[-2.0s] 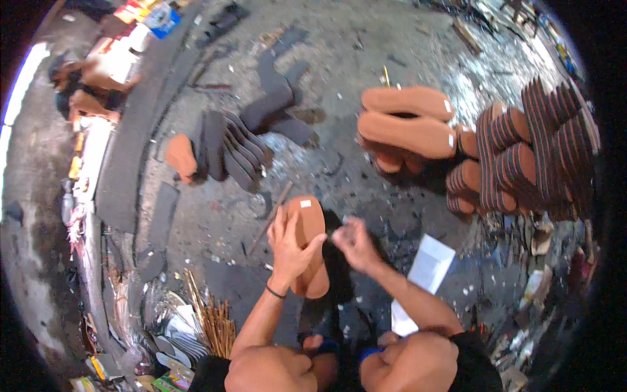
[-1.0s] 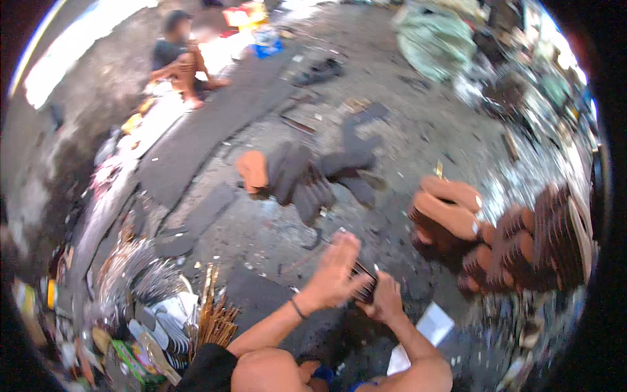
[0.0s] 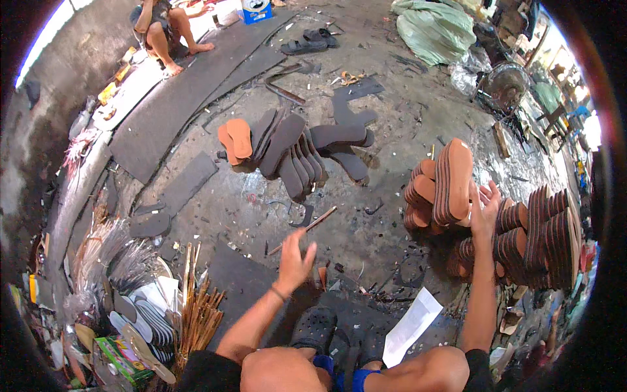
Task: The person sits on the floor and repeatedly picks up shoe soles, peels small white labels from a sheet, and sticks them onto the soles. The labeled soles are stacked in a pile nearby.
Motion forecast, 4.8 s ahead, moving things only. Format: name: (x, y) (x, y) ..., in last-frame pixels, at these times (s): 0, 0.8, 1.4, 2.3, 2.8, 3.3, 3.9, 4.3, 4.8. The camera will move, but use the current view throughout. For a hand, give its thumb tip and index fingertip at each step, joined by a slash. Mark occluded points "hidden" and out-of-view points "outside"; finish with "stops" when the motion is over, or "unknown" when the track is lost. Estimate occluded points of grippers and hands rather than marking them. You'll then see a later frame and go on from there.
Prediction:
stack of brown shoe soles: (298, 160) (290, 162) (392, 273) (401, 287) (410, 287) (429, 277) stops
white label sheet: (411, 325) (411, 325) (411, 325) (411, 325) (411, 325) (406, 323) (390, 298) (396, 300) (391, 297)
left hand: (317, 246)/(304, 230) (289, 180)/(270, 169) (363, 297)/(369, 248) (380, 298)/(370, 259) (383, 295)/(383, 258) (373, 284)/(372, 258) (375, 303)/(374, 299) (372, 294)/(374, 301) (371, 306)/(376, 302)
right hand: (470, 190)/(484, 185) (382, 291)/(398, 270) (375, 300)/(410, 248) (399, 262)/(390, 263) (396, 261)/(405, 264) (411, 330)/(421, 329) (384, 301)/(386, 294) (388, 300)/(394, 292) (383, 304)/(391, 284)

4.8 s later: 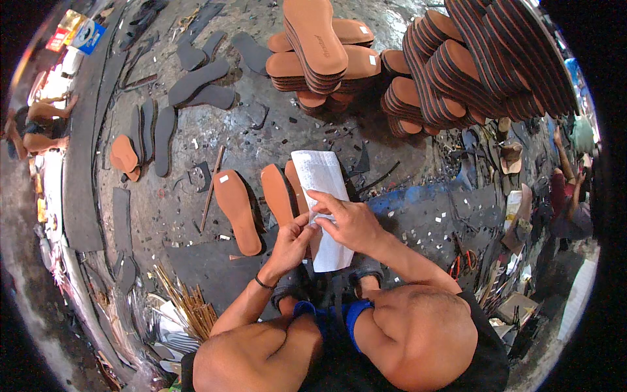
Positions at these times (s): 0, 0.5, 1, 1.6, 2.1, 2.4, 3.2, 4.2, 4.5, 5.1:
stack of brown shoe soles: (279, 193) (279, 193) (279, 193) (279, 193) (279, 193) (279, 193) (302, 201) (306, 205) stops
white label sheet: (323, 208) (325, 202) (312, 197) (328, 199) (327, 197) (338, 200) (380, 230) stops
left hand: (314, 226)/(321, 216) (305, 213)/(313, 214) (307, 212)/(311, 216) (305, 212)/(311, 216) (323, 215)/(329, 231) (330, 219)/(334, 231) (322, 222)/(297, 194) (292, 204)/(259, 172) (327, 211)/(299, 171) (316, 206)/(289, 168)
right hand: (319, 220)/(311, 195) (323, 220)/(316, 197) (322, 223)/(311, 196) (326, 222)/(313, 199) (338, 224)/(320, 202) (341, 226)/(329, 203) (336, 169)/(344, 153) (310, 165)/(322, 161) (309, 169)/(328, 153) (308, 167)/(314, 155)

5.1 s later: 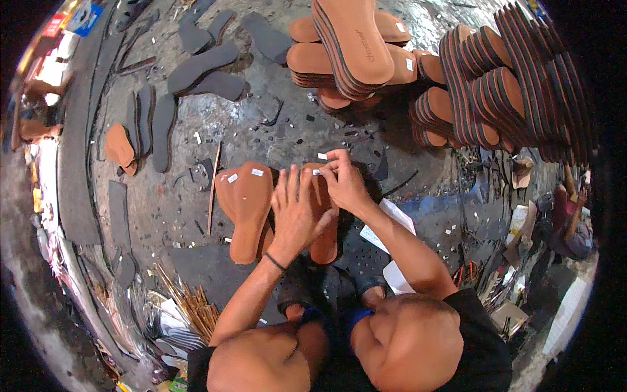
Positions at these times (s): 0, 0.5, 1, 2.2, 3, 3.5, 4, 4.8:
stack of brown shoe soles: (320, 212) (260, 210) (252, 209) (270, 186) (447, 33) (391, 30) (409, 29) (409, 29)
left hand: (330, 213)/(304, 171) (290, 205)/(253, 167) (337, 213)/(314, 173) (264, 214)/(209, 176) (239, 227)/(222, 207) (274, 238)/(263, 219) (249, 215)/(234, 200) (130, 155)/(120, 176)
right hand: (323, 169)/(331, 156) (333, 165)/(333, 169) (322, 170)/(333, 169) (297, 216)/(308, 167) (454, 59)/(429, 48) (403, 35)/(397, 46) (376, 146)/(390, 116) (219, 110)/(212, 91)

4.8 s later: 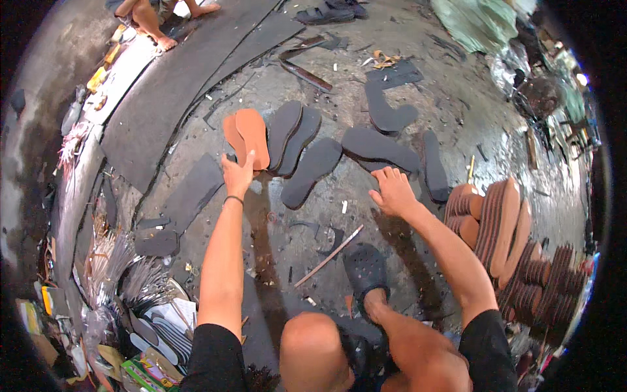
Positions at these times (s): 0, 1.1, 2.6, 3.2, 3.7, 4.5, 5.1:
stack of brown shoe soles: (253, 139) (301, 149) (277, 222) (274, 220) (280, 220) (283, 222) (283, 214)
stack of brown shoe soles: (379, 152) (372, 148) (387, 204) (387, 204) (333, 115) (291, 147) (403, 207)
left hand: (252, 153)/(220, 158) (300, 179)/(279, 142) (278, 234)/(276, 232) (280, 233)/(275, 228) (283, 231)/(277, 224) (285, 232)/(276, 226) (286, 224)/(282, 218)
right hand: (372, 194)/(375, 174) (377, 189)/(388, 143) (366, 106)/(387, 106) (366, 117)/(374, 118) (336, 131)/(347, 116) (301, 159)/(300, 130) (389, 203)/(378, 180)

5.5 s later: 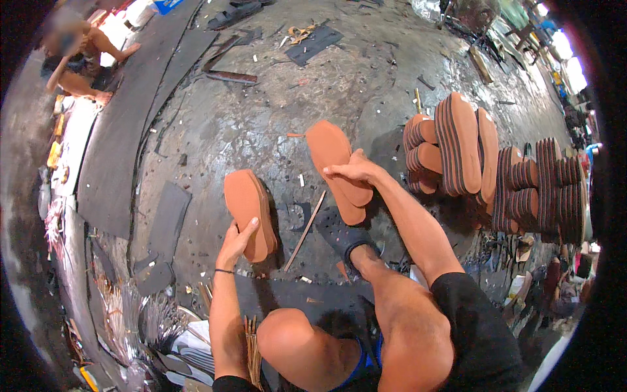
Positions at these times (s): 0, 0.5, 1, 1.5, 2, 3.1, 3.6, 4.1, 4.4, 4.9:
white label sheet: (427, 279) (427, 279) (427, 279) (427, 279) (418, 290) (407, 269) (409, 269) (407, 265) stops
stack of brown shoe soles: (338, 171) (384, 195) (386, 228) (384, 243) (393, 259) (401, 297) stops
left hand: (257, 221)/(247, 218) (277, 214)/(246, 199) (344, 262)/(334, 238) (351, 257)/(319, 226) (393, 252)/(377, 244) (399, 285)/(399, 270) (392, 272)/(391, 283) (386, 270)/(391, 278) (398, 272)/(399, 272) (395, 270)/(396, 272)
right hand: (329, 173)/(357, 160) (378, 213)/(405, 178) (388, 253)/(406, 219) (379, 260)/(398, 228) (423, 282)/(438, 270) (409, 271)/(408, 263) (413, 277)/(415, 271) (407, 285)/(408, 271) (412, 284)/(413, 269) (417, 283)/(429, 261)

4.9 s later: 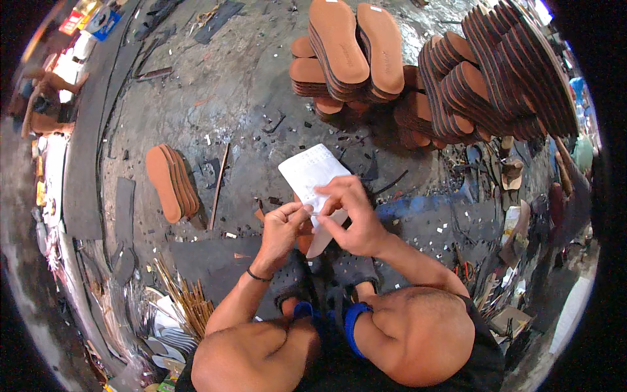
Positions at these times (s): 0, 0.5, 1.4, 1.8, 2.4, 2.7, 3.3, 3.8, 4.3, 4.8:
white label sheet: (316, 194) (355, 250) (355, 250) (355, 250) (355, 250) (355, 250) (355, 250) (355, 250) (359, 218) (354, 184)
stack of brown shoe soles: (305, 233) (305, 233) (311, 200) (312, 197) (312, 197) (312, 197) (250, 189) (249, 193) (249, 197) (241, 206)
single brown shoe sole: hidden hidden hidden hidden hidden hidden (313, 198) (316, 201) (287, 185) (282, 174)
left hand: (307, 207)/(313, 210) (321, 194)/(307, 178) (335, 196)/(312, 159) (283, 183)/(252, 154) (311, 191)/(282, 155) (310, 193)/(287, 156) (284, 185)/(262, 154) (320, 193)/(321, 163) (275, 192)/(254, 163) (268, 207)/(232, 175)
right hand: (325, 216)/(323, 182) (334, 201)/(340, 175) (316, 157)/(331, 139) (334, 157)/(345, 150) (335, 156)/(344, 156) (323, 160)/(336, 157) (329, 162)/(322, 167) (351, 177)/(353, 172) (370, 202)/(373, 199) (381, 144)/(380, 146)

